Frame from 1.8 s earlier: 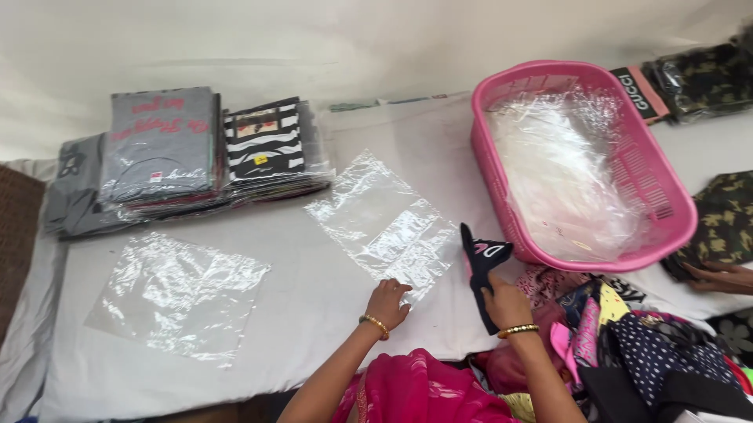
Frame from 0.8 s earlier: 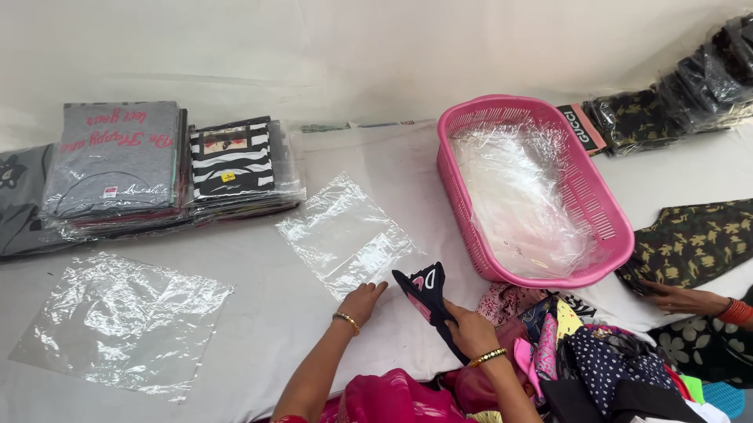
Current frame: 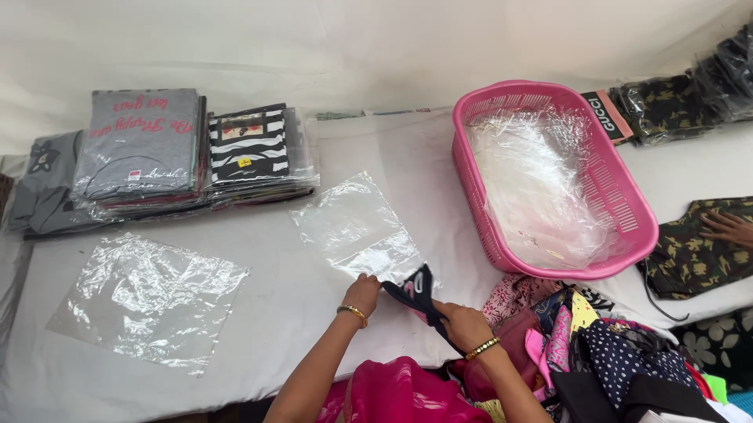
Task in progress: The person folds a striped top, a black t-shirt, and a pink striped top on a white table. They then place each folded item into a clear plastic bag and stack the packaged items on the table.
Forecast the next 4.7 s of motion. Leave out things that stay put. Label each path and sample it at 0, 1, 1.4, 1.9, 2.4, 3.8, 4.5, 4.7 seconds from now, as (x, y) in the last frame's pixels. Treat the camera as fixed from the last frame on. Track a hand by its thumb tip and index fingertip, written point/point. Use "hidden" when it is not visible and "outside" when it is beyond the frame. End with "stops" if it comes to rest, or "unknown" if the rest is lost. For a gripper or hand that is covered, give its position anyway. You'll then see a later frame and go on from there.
black DONUT t-shirt: (420, 298) (409, 298) (407, 291) (389, 271) (380, 269) (390, 267) (380, 263) (364, 244)
clear plastic bag: (362, 237) (362, 233) (365, 231) (381, 247) (377, 248) (383, 256) (378, 261) (372, 258)
left hand: (369, 295)/(379, 291) (368, 289)/(374, 286) (381, 287)/(394, 266) (398, 302)/(419, 273) (391, 310)/(410, 280) (389, 334)/(410, 317) (382, 361)/(389, 354) (378, 359)/(388, 352)
right hand: (443, 319)/(432, 296) (435, 319)/(422, 302) (424, 314)/(416, 297) (411, 296)/(409, 283) (404, 296)/(408, 272) (396, 299)/(395, 267) (374, 313)/(367, 285) (359, 294)/(354, 268)

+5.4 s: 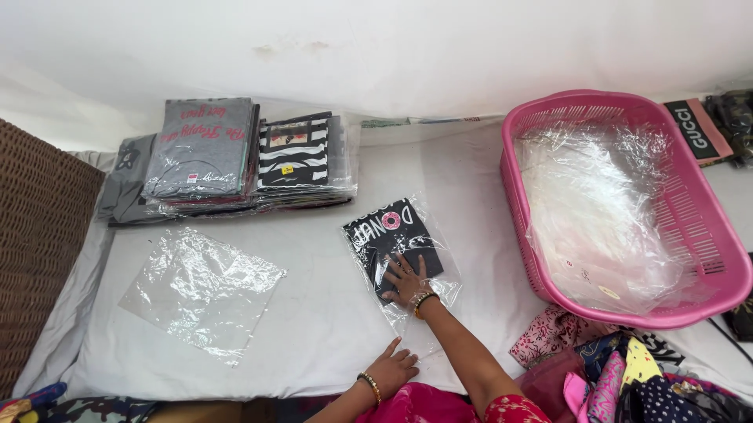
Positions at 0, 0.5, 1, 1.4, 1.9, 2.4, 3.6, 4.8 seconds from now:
black DONUT t-shirt: (393, 247) (412, 253) (412, 253) (413, 256) (411, 256) (407, 259) (386, 288) (311, 148)
clear plastic bag: (404, 270) (420, 281) (423, 287) (418, 281) (418, 280) (407, 267) (389, 291) (312, 151)
left hand: (406, 376)/(414, 372) (386, 353)/(397, 353) (366, 325)/(375, 325) (383, 304)/(369, 291) (371, 297)/(371, 298) (360, 288)/(362, 290) (360, 322)/(352, 316) (287, 175)/(272, 161)
right hand: (382, 297)/(384, 273) (460, 345)/(452, 331) (492, 284)/(488, 280) (466, 293)/(476, 286) (469, 288)/(472, 293) (473, 276)/(470, 284) (430, 298)/(442, 311) (362, 170)/(363, 162)

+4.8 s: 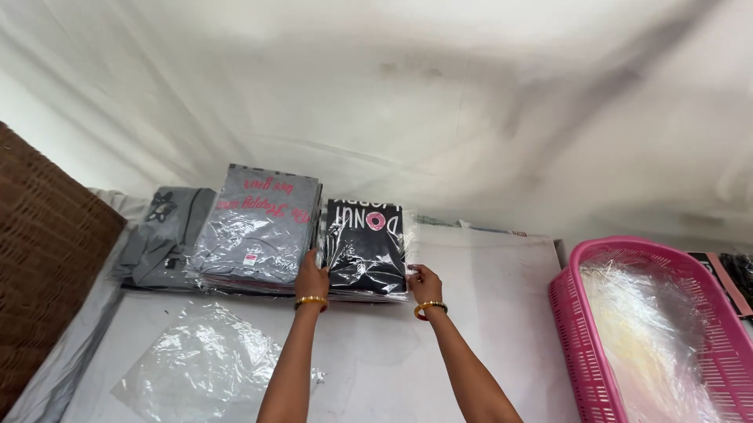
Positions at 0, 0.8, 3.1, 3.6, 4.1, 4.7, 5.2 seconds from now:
black DONUT t-shirt: (366, 246) (356, 236) (387, 268) stops
clear plastic bag: (367, 249) (357, 241) (393, 276) stops
left hand: (328, 267)/(315, 248) (365, 302)/(372, 264) unknown
right hand: (409, 272)/(409, 263) (413, 275)/(421, 269) outside outside outside outside/(495, 417) (432, 402)/(439, 369)

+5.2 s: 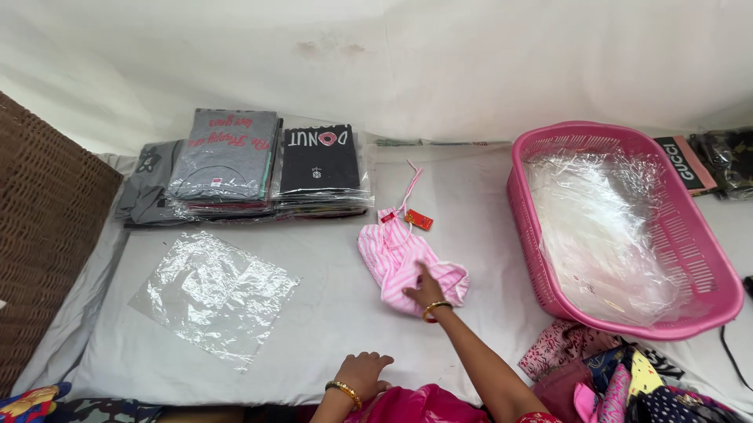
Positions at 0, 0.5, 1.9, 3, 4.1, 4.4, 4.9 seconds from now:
pink striped top: (407, 266) (410, 302) (398, 315) (415, 216) (412, 305) (408, 301) (408, 301)
left hand: (387, 385)/(388, 361) (365, 347)/(368, 339) (324, 339)/(323, 332) (301, 226)/(302, 220) (332, 364)/(327, 361) (333, 354)/(325, 353) (326, 298)/(315, 280)
right hand: (404, 293)/(409, 267) (474, 356)/(462, 354) (481, 352)/(467, 327) (527, 226)/(525, 218) (475, 330)/(482, 323) (472, 316)/(479, 311) (431, 335)/(433, 309)

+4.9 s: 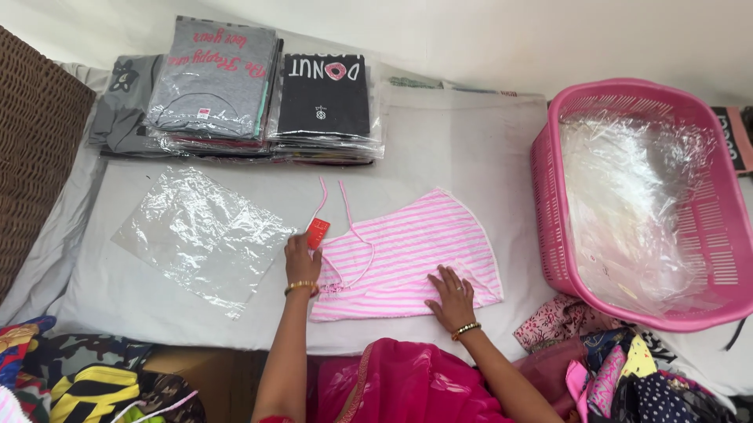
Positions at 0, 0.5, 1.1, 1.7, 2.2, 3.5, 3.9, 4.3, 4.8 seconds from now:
pink striped top: (406, 261) (410, 257) (415, 256) (399, 264) (406, 272) (411, 274) (412, 282) (400, 280) (393, 280)
left hand: (321, 252)/(309, 232) (364, 220)/(349, 193) (399, 290)/(408, 262) (386, 287)/(391, 272) (374, 273)/(383, 255) (403, 279)/(406, 255) (399, 291)/(403, 266) (434, 299)/(444, 276) (438, 308)/(455, 284)
right hand: (428, 299)/(432, 273) (428, 298)/(431, 273) (446, 287)/(446, 271) (440, 209)/(422, 189) (461, 257)/(455, 251) (464, 264)/(462, 256) (474, 271)/(474, 266) (483, 278)/(504, 258) (472, 272)/(478, 258)

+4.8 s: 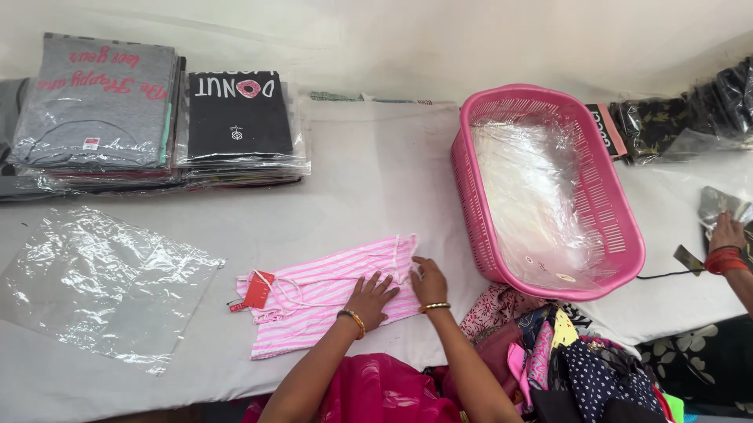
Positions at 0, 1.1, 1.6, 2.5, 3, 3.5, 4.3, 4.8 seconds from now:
pink striped top: (335, 296) (323, 294) (298, 297) (290, 315) (283, 315) (289, 308) (289, 310) (295, 305)
left hand: (384, 315)/(396, 287) (377, 285)/(373, 265) (293, 317)/(279, 296) (270, 360)/(270, 347) (266, 339)/(240, 339) (270, 341)/(268, 346) (277, 338)/(267, 347) (268, 327)/(261, 333)
right hand: (410, 273)/(413, 258) (375, 282)/(382, 266) (297, 316)/(281, 299) (284, 293)/(277, 300) (257, 297)/(236, 301) (260, 281)/(249, 273) (249, 288)/(228, 274) (280, 269)/(272, 259)

